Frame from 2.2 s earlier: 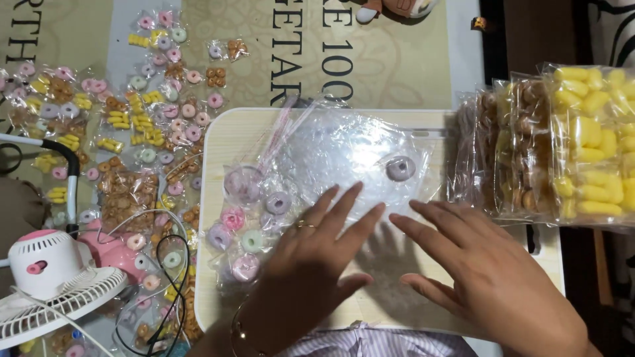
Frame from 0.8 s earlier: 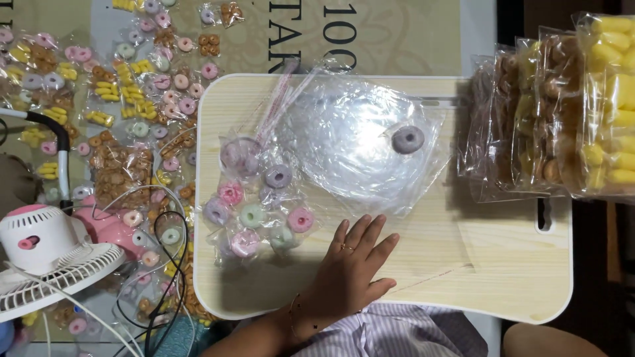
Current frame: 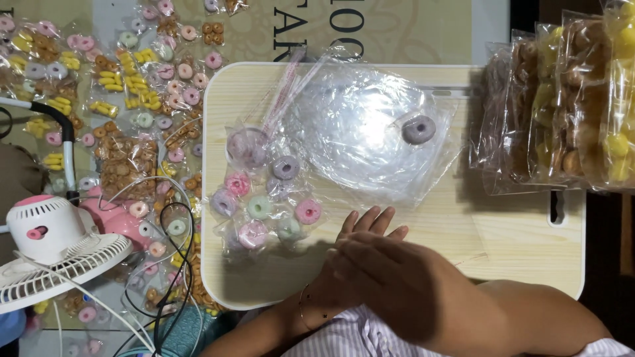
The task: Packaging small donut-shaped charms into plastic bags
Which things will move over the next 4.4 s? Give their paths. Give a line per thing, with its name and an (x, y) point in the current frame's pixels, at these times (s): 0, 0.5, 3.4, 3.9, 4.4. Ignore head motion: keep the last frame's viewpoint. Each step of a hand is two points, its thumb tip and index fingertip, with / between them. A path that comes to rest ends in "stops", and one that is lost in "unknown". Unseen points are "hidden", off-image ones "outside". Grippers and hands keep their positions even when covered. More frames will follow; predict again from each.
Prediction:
left hand: (398, 263)/(405, 228) (401, 277)/(400, 241) (258, 252)/(239, 224) (259, 253)/(242, 229) (264, 248)/(248, 230)
right hand: (357, 282)/(340, 250) (433, 202)/(431, 173) unknown

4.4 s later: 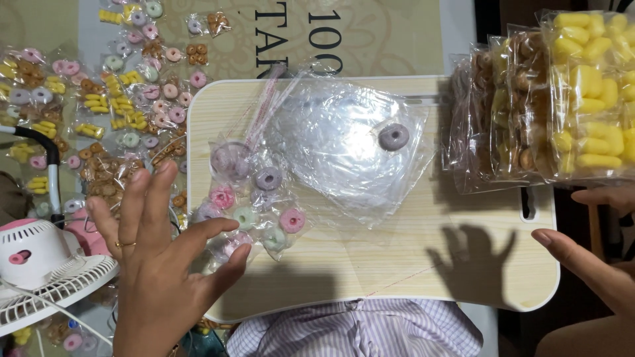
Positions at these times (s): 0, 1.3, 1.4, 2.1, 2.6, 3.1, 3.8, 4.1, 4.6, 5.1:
wrapped lavender donut charm: (268, 178) (268, 178) (268, 178) (268, 178) (268, 178) (268, 178) (392, 205) (392, 216) (377, 224) (385, 221)
left hand: (249, 251)/(233, 233) (194, 225)/(171, 194) (190, 220)/(167, 193) (222, 189)/(209, 164) (279, 186)/(266, 159) (284, 172)/(257, 146) (391, 229)/(385, 208) (383, 217)/(387, 215) (376, 212)/(381, 219) (378, 217)/(380, 220)

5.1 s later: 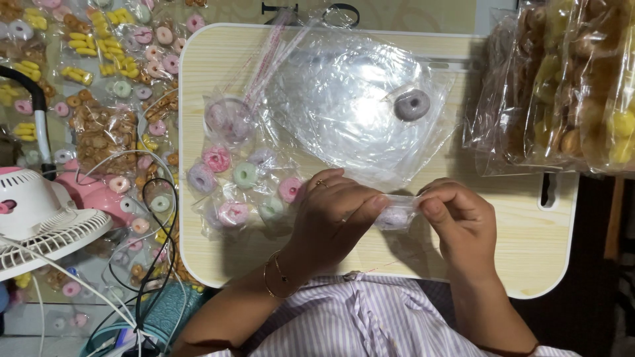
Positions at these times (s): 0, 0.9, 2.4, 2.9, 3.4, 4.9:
wrapped lavender donut charm: (394, 215) (535, 213) (400, 189) (372, 135) (370, 126) (371, 110)
large clear plastic bag: (385, 173) (389, 176) (399, 168) (399, 172) (400, 176) (394, 175)
left hand: (382, 200)/(384, 202) (394, 252)/(393, 239) (413, 237)/(408, 229) (438, 249)/(432, 241) (365, 145)/(357, 101) (362, 154)/(353, 113)
right hand: (426, 201)/(420, 204) (522, 227)/(538, 238) (407, 244)/(405, 217) (367, 185)/(365, 149) (366, 167)/(365, 143) (360, 175)/(367, 134)

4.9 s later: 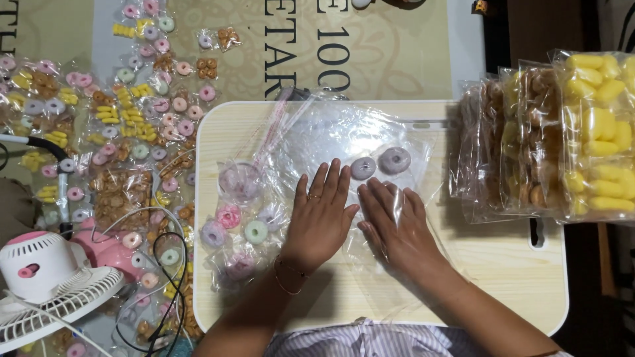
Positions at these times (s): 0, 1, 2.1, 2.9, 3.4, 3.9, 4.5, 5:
wrapped lavender donut charm: (213, 234) (213, 234) (213, 234) (213, 234) (213, 234) (211, 237) (536, 274) (548, 258)
left hand: (358, 207)/(348, 170) (357, 207)/(347, 170) (192, 216)/(194, 209) (211, 172)/(225, 156) (192, 184)/(191, 167) (219, 235)/(208, 220) (403, 302)/(393, 261) (401, 284)/(406, 251)
right hand: (358, 226)/(361, 189) (370, 227)/(383, 185) unknown

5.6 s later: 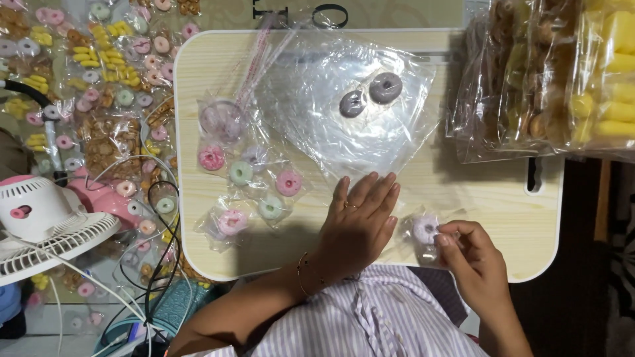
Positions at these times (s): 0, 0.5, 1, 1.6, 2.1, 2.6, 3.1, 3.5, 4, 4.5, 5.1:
wrapped lavender donut charm: (427, 229) (434, 257) (422, 202) (405, 182) (375, 164) (354, 153) (353, 154) (346, 150) (338, 139) (334, 133) (329, 121)
large clear plastic bag: (382, 161) (386, 161) (390, 165) (396, 162) (385, 167) (384, 168) (386, 168) (383, 169) (381, 165) stops
left hand: (394, 220)/(398, 187) (399, 230)/(389, 224) (408, 226)/(404, 222) (400, 209)/(401, 185) (335, 154)/(325, 123) (334, 163)/(327, 125) (337, 161)/(329, 124) (340, 161)/(330, 123) (342, 159)/(334, 121) stops
right hand: (445, 241)/(443, 234) (455, 253)/(449, 252) (451, 244)/(449, 237) (420, 218)/(412, 196) (387, 207)/(375, 175) (366, 176)/(358, 168) (377, 179)/(363, 169) (359, 181)/(353, 165) (357, 164)/(352, 152) (351, 170)/(345, 161) (354, 169)/(342, 149)

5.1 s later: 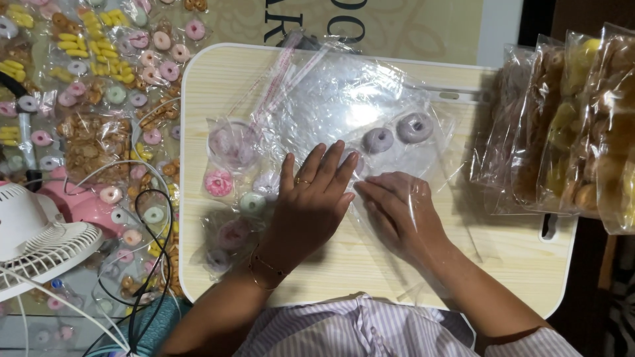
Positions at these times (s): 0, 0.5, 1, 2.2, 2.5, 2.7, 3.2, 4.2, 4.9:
wrapped lavender donut charm: (352, 162) (351, 151) (355, 154) hidden hidden hidden hidden (340, 152) (340, 152)
large clear plastic bag: (402, 203) (404, 204) (407, 202) (408, 194) (409, 193) (410, 195) (402, 195) stops
left hand: (351, 194)/(356, 156) (347, 190)/(357, 155) (346, 195)/(360, 157) (405, 167)/(418, 123) (406, 171)/(419, 122) (410, 173)/(421, 120) (354, 155)/(363, 144) (259, 164)/(260, 150) (196, 163)/(187, 141)
right hand: (369, 208)/(359, 186) (370, 203)/(363, 183) (366, 197)/(385, 155) (382, 184)/(400, 138) (392, 222)/(412, 177) (421, 270)/(422, 233) (567, 230)/(556, 223) (551, 223)/(542, 221) (529, 213)/(530, 216)

